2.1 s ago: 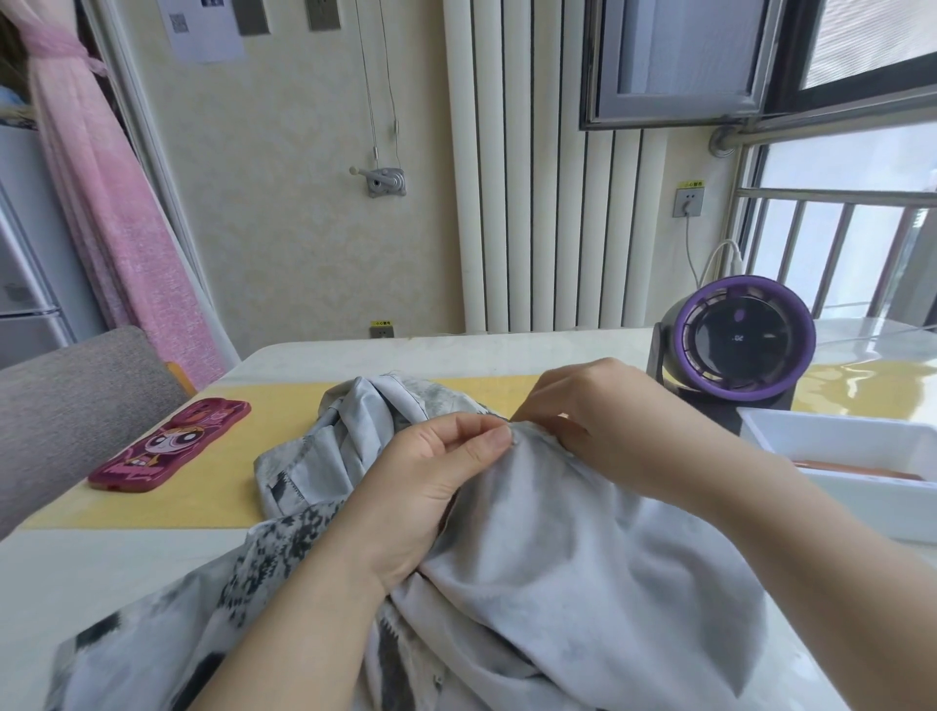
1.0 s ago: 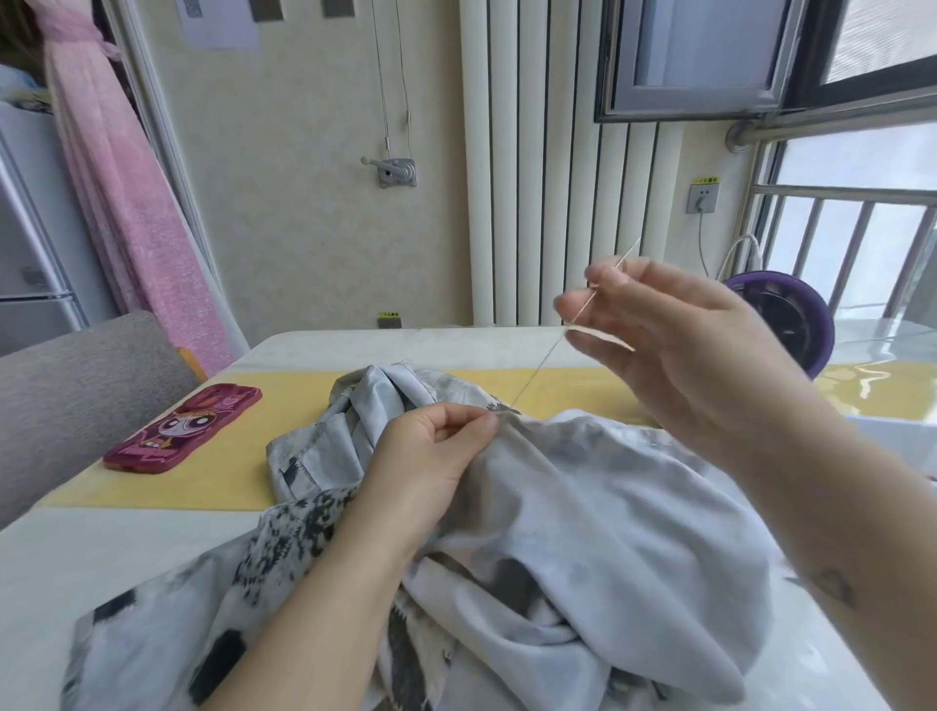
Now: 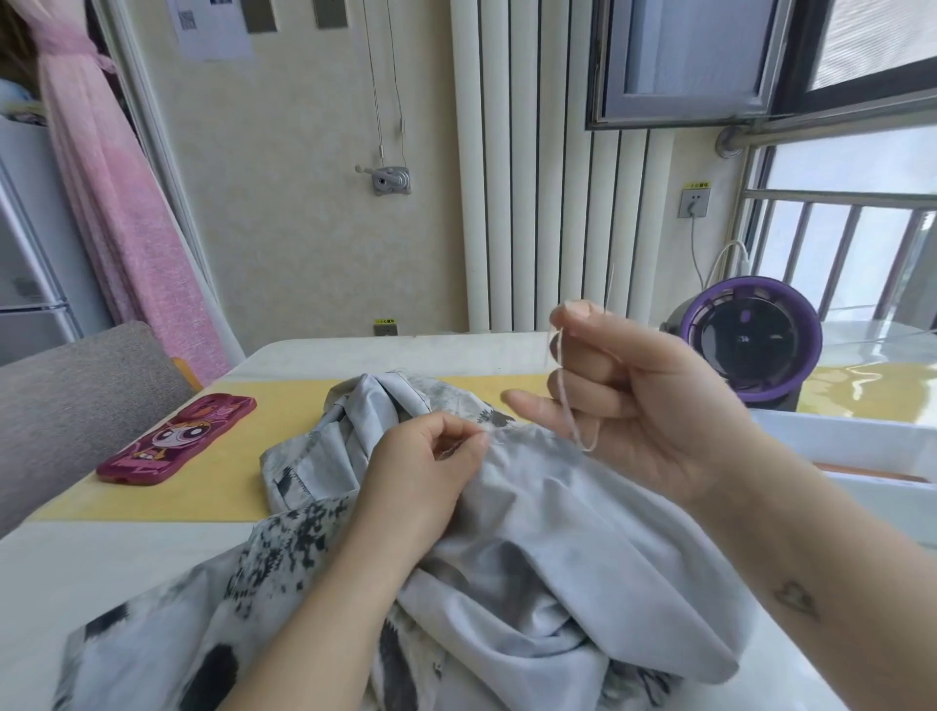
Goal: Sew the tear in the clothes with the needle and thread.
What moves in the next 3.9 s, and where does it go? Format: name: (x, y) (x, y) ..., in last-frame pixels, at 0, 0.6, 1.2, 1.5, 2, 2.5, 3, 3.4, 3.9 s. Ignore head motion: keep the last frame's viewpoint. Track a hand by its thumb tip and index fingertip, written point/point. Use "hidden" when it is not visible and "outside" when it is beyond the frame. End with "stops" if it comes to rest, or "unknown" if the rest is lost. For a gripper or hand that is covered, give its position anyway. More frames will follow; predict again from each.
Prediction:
sewing needle with white thread: (599, 309) (544, 404) (561, 391) (549, 353) (526, 441) (523, 443) (514, 426) (494, 419) (527, 372)
left hand: (486, 432)/(491, 437) (502, 423)/(508, 426) (508, 436)/(518, 425) (502, 434)/(511, 436) (502, 434)/(503, 430) (501, 434)/(504, 432) (507, 421)/(519, 421) (488, 405)/(499, 400) (521, 419)/(535, 411)
right hand: (544, 318)/(572, 332) (529, 426)/(530, 428) (551, 413)/(559, 425) (557, 353)/(549, 381) (534, 427)/(539, 460) (537, 430)/(536, 463) (511, 424)/(507, 418) (495, 423)/(503, 427) (507, 382)/(504, 410)

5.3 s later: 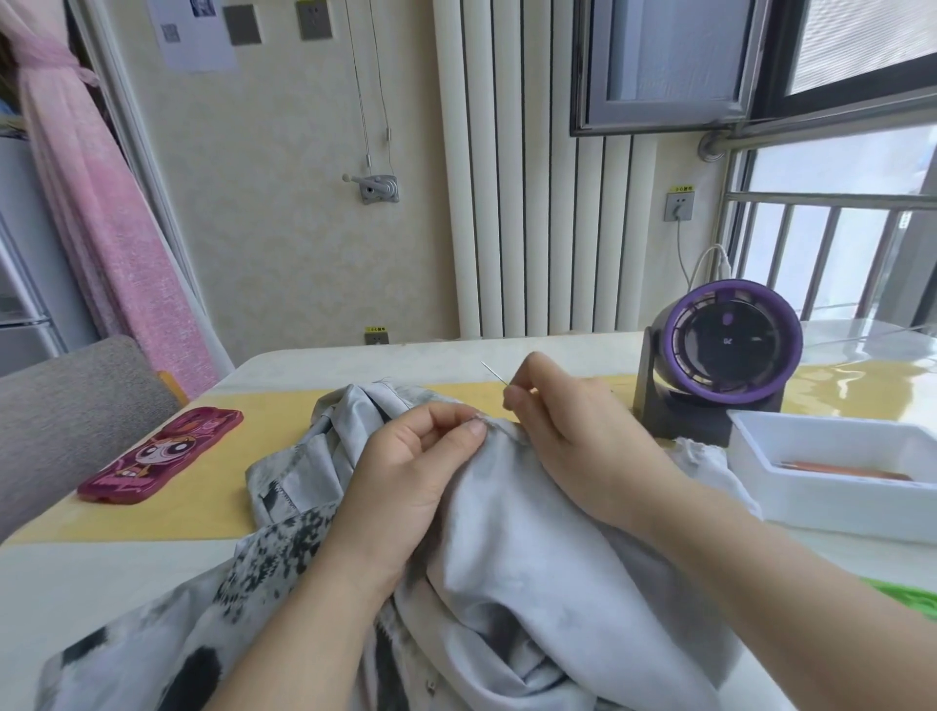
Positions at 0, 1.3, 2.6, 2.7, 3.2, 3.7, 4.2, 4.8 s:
sewing needle with white thread: (501, 378) (523, 440) (475, 422) (475, 418) (519, 343) (485, 410) (556, 300) (544, 394)
left hand: (498, 428)/(499, 419) (494, 448)/(497, 444) (485, 425)/(500, 417) (486, 427)/(495, 420) (470, 427)/(476, 428) (476, 429)/(480, 426) (465, 438)/(470, 440) (483, 432)/(487, 434)
right hand: (504, 385)/(517, 404) (545, 430)/(517, 446) (476, 435)/(476, 434) (477, 425)/(481, 430) (515, 358)/(501, 370) (476, 405)/(490, 424) (531, 316)/(536, 320) (534, 421)/(554, 435)

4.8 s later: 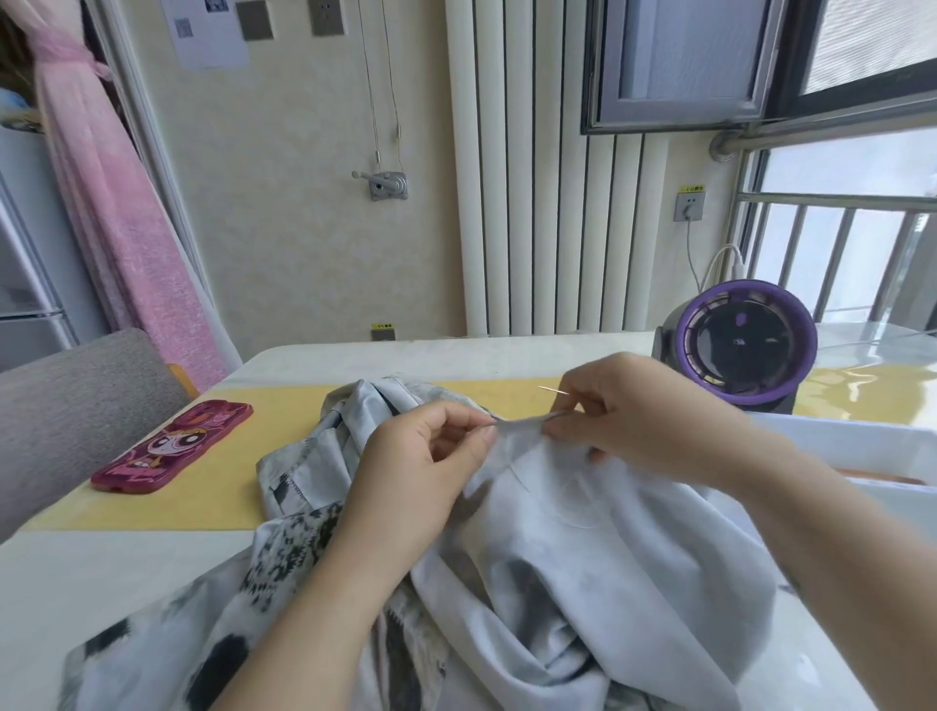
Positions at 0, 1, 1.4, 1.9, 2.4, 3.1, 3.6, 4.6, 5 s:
sewing needle with white thread: (556, 391) (544, 385) (539, 391) (550, 382) (513, 434) (516, 436) (504, 406) (495, 386) (603, 309)
left hand: (495, 428)/(500, 430) (492, 443)/(493, 422) (489, 438)/(509, 450) (501, 422)/(507, 427) (489, 422)/(492, 422) (494, 423)/(497, 426) (480, 414)/(484, 414) (526, 424)/(538, 420) (504, 418)/(516, 419)
right hand: (546, 418)/(566, 432) (527, 414)/(541, 428) (520, 422)/(536, 434) (532, 413)/(546, 426) (526, 425)/(521, 461) (538, 425)/(534, 462) (513, 403)/(510, 415) (489, 408)/(491, 429) (584, 311)/(581, 326)

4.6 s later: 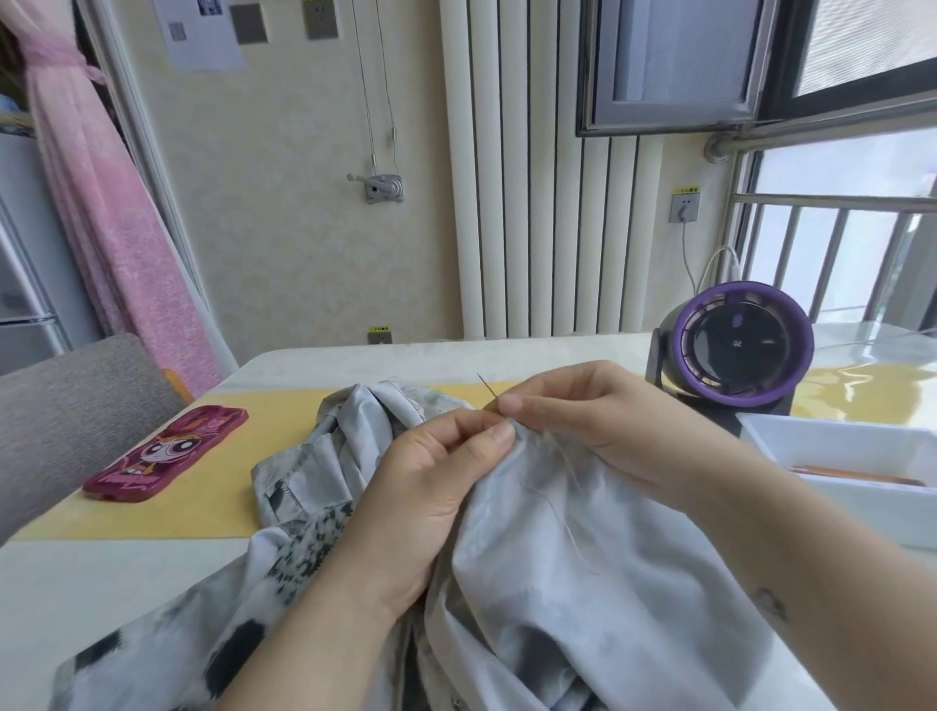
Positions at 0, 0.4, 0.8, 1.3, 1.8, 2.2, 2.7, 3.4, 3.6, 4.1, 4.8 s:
sewing needle with white thread: (492, 391) (601, 313) (601, 308) (559, 314) (563, 337) (581, 334) (538, 346) (535, 350) (539, 356) (568, 321) (518, 358)
left hand: (524, 430)/(536, 425) (502, 424)/(514, 425) (490, 419)/(503, 419) (489, 421)/(502, 421) (495, 425)/(503, 431) (492, 424)/(504, 433) (498, 423)/(500, 428) (516, 434)/(513, 439) (530, 465)/(515, 471) (541, 476)/(537, 480) (500, 432)/(495, 453)
right hand: (486, 414)/(489, 435) (581, 315)/(578, 330) (592, 314)/(602, 322) (564, 319)/(563, 344) (565, 340)/(561, 366) (581, 333)/(575, 357) (548, 357)/(557, 372) (543, 353)/(548, 376) (540, 357)/(545, 380) (565, 335)/(568, 354) (526, 367)/(537, 387)

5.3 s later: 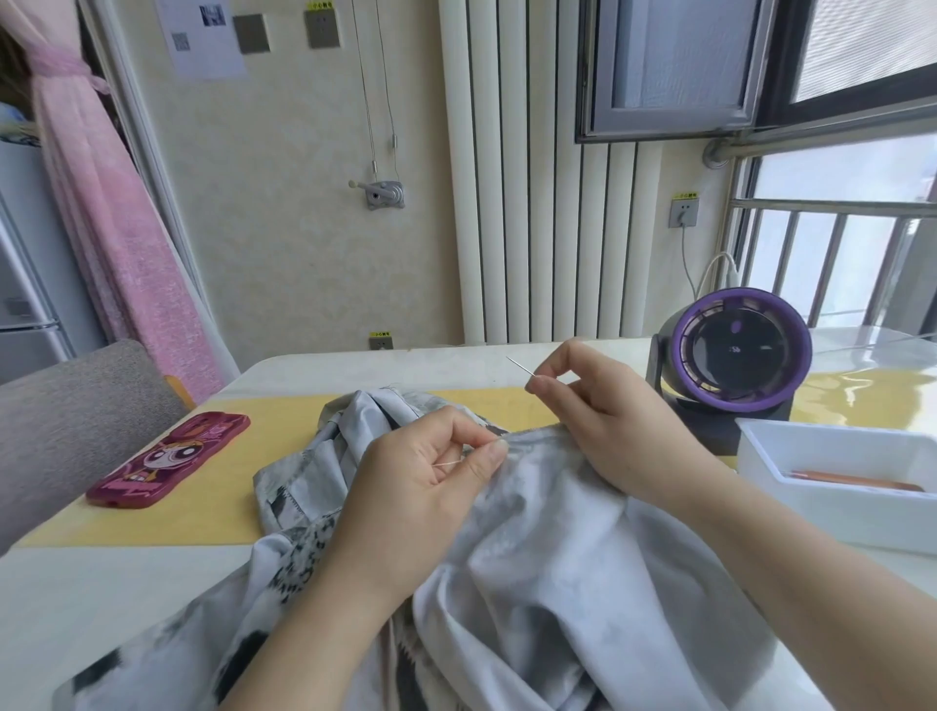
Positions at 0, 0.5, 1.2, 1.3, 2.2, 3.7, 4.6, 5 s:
sewing needle with white thread: (523, 368) (526, 376) (526, 442) (526, 441) (516, 433) (510, 417) (507, 423) (638, 283)
left hand: (505, 445)/(501, 445) (500, 442)/(503, 448) (503, 455)/(510, 453) (501, 452)/(508, 450) (501, 455)/(520, 454) (482, 434)/(498, 442) (487, 438)/(499, 442) (474, 441)/(483, 455)
right hand: (530, 373)/(541, 394) (533, 379)/(547, 399) (531, 439)/(525, 453) (532, 438)/(526, 456) (536, 435)/(512, 461) (466, 458)/(498, 465) (493, 428)/(512, 452) (574, 296)/(575, 297)

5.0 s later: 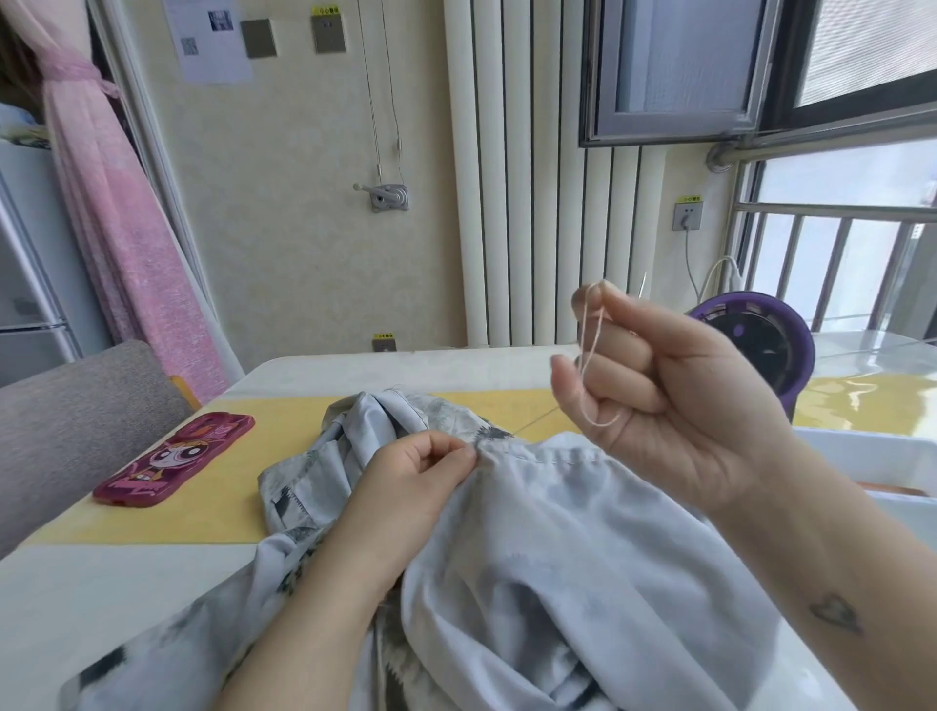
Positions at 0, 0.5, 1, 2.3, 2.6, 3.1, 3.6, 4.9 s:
gray garment with black print: (476, 561) (476, 559) (477, 560) (479, 554) (482, 551) (470, 563) (461, 581) (464, 556)
sewing needle with white thread: (640, 287) (561, 387) (570, 388) (581, 355) (582, 350) (550, 348) (512, 464) (474, 410)
left hand: (477, 443)/(485, 457) (482, 435)/(487, 455) (494, 449)/(496, 457) (469, 418)/(450, 403) (503, 407)/(501, 415) (494, 419)/(500, 417) (489, 439)/(492, 453) (463, 410)/(477, 405)
right hand: (577, 299)/(577, 300) (519, 423)/(516, 422) (552, 428)/(566, 441) (572, 380)/(569, 392) (575, 377)/(575, 389) (567, 347)/(537, 375) (535, 462)/(522, 479) (474, 412)/(480, 423)

